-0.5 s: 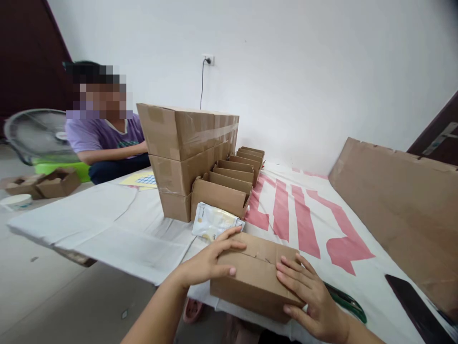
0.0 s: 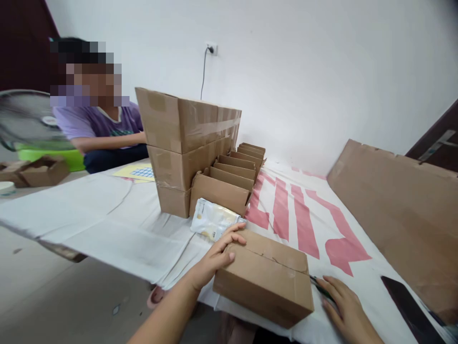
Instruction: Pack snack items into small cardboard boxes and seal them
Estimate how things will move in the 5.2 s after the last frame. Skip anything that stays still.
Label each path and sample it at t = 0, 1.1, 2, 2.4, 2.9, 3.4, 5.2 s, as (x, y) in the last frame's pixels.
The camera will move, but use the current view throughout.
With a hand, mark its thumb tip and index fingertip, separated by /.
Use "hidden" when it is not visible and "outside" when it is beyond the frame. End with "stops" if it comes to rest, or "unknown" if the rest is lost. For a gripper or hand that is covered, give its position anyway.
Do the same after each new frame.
green utility knife: (326, 291) (265, 234) (317, 264) (331, 277) (334, 302) stops
left hand: (237, 256)/(244, 245) (233, 256)/(244, 229) (234, 256)/(246, 231) stops
right hand: (324, 298)/(319, 281) (273, 242)/(257, 235) (338, 273)/(309, 264) (340, 284)/(326, 269) (328, 277)/(321, 270) (301, 269)/(295, 269) unknown

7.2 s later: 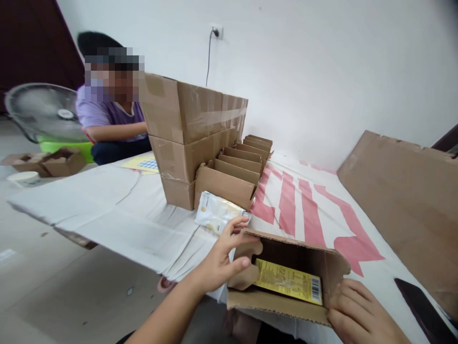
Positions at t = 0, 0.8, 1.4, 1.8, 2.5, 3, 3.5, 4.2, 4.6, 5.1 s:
small brown cardboard box: (286, 279) (281, 267) (276, 262) (277, 258) (284, 255) (285, 256) (282, 260) stops
yellow snack box: (288, 281) (288, 281) (280, 267) (282, 256) (281, 249) (283, 247) (305, 196) (286, 165) (287, 164) (318, 177)
left hand: (251, 262)/(259, 242) (236, 250)/(236, 234) (218, 264)/(236, 222) (225, 297)/(236, 213) (245, 289)/(239, 216) (245, 287)/(242, 218) (239, 279)/(241, 215) (285, 162)/(271, 152) (287, 162)/(273, 154) (319, 176)/(293, 157)
right hand: (338, 314)/(327, 322) (328, 305)/(329, 313) (310, 279)/(292, 260) (311, 271)/(288, 246) (306, 257)/(289, 244) (306, 255)/(293, 239) (339, 195)/(325, 181) (300, 158)/(306, 149) (299, 175)/(299, 165) (345, 190)/(330, 174)

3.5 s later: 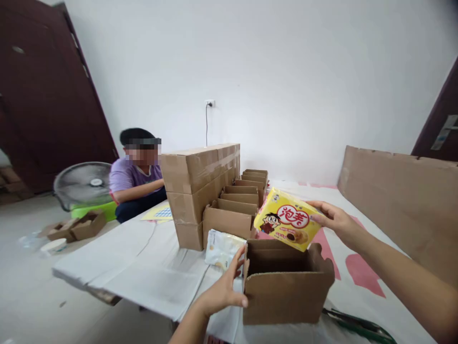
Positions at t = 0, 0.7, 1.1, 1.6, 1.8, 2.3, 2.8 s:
small brown cardboard box: (286, 285) (287, 286) (287, 286) (287, 286) (287, 286) (286, 282) (232, 287)
yellow snack box: (288, 219) (273, 194) (273, 194) (293, 201) (331, 211) outside outside
left hand: (246, 305)/(245, 246) (269, 194)/(260, 186) (269, 194)/(261, 187) (287, 203)/(272, 190) (273, 226)/(261, 200) (272, 334)/(252, 274) (203, 323)/(200, 303)
right hand: (311, 213)/(304, 203) (283, 186)/(288, 177) (283, 201)/(285, 192) (310, 209)/(304, 197) (359, 225)/(336, 205) outside/(348, 334) outside/(285, 330)

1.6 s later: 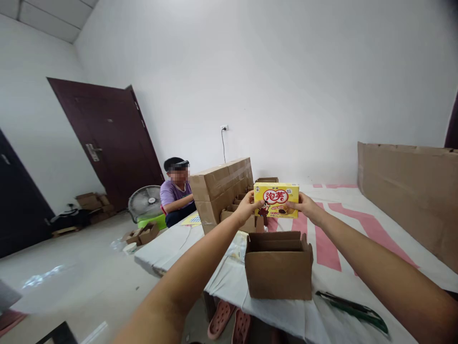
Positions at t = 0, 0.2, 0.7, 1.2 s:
small brown cardboard box: (279, 267) (279, 267) (278, 263) (239, 266)
yellow snack box: (276, 200) (297, 204) (315, 310) (259, 309)
left hand: (266, 200)/(261, 192) (253, 215)/(251, 200) (261, 292)/(254, 258) (218, 283)/(218, 276)
right hand: (284, 204)/(286, 196) (311, 211)/(304, 200) (336, 319)/(317, 296) (277, 326)/(269, 289)

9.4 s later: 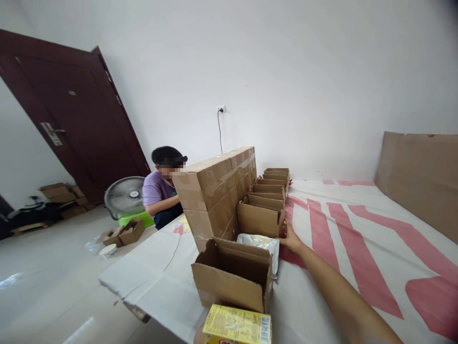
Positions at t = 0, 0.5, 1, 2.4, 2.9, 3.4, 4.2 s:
small brown cardboard box: (233, 277) (233, 277) (233, 277) (226, 273) (226, 273) (255, 259) (251, 247)
white snack pouch: (259, 248) (262, 249) (263, 241) (276, 254) (276, 254) (276, 254) hidden

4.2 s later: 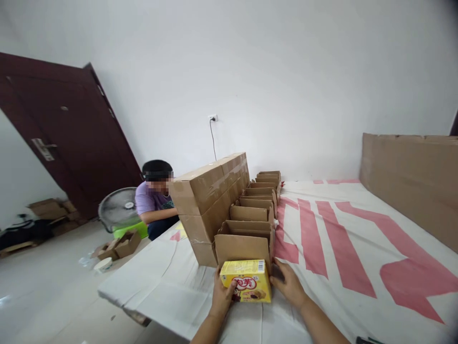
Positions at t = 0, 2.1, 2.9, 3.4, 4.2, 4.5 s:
small brown cardboard box: (243, 246) (249, 244) (253, 248) stops
small cardboard box with white label: hidden (175, 276) (175, 276) (175, 276) (180, 288) (185, 324)
right hand: (271, 277)/(272, 259) (280, 251)/(276, 253) (264, 343)/(267, 302) (265, 341)/(268, 310) (263, 343)/(266, 311) (263, 343)/(266, 311)

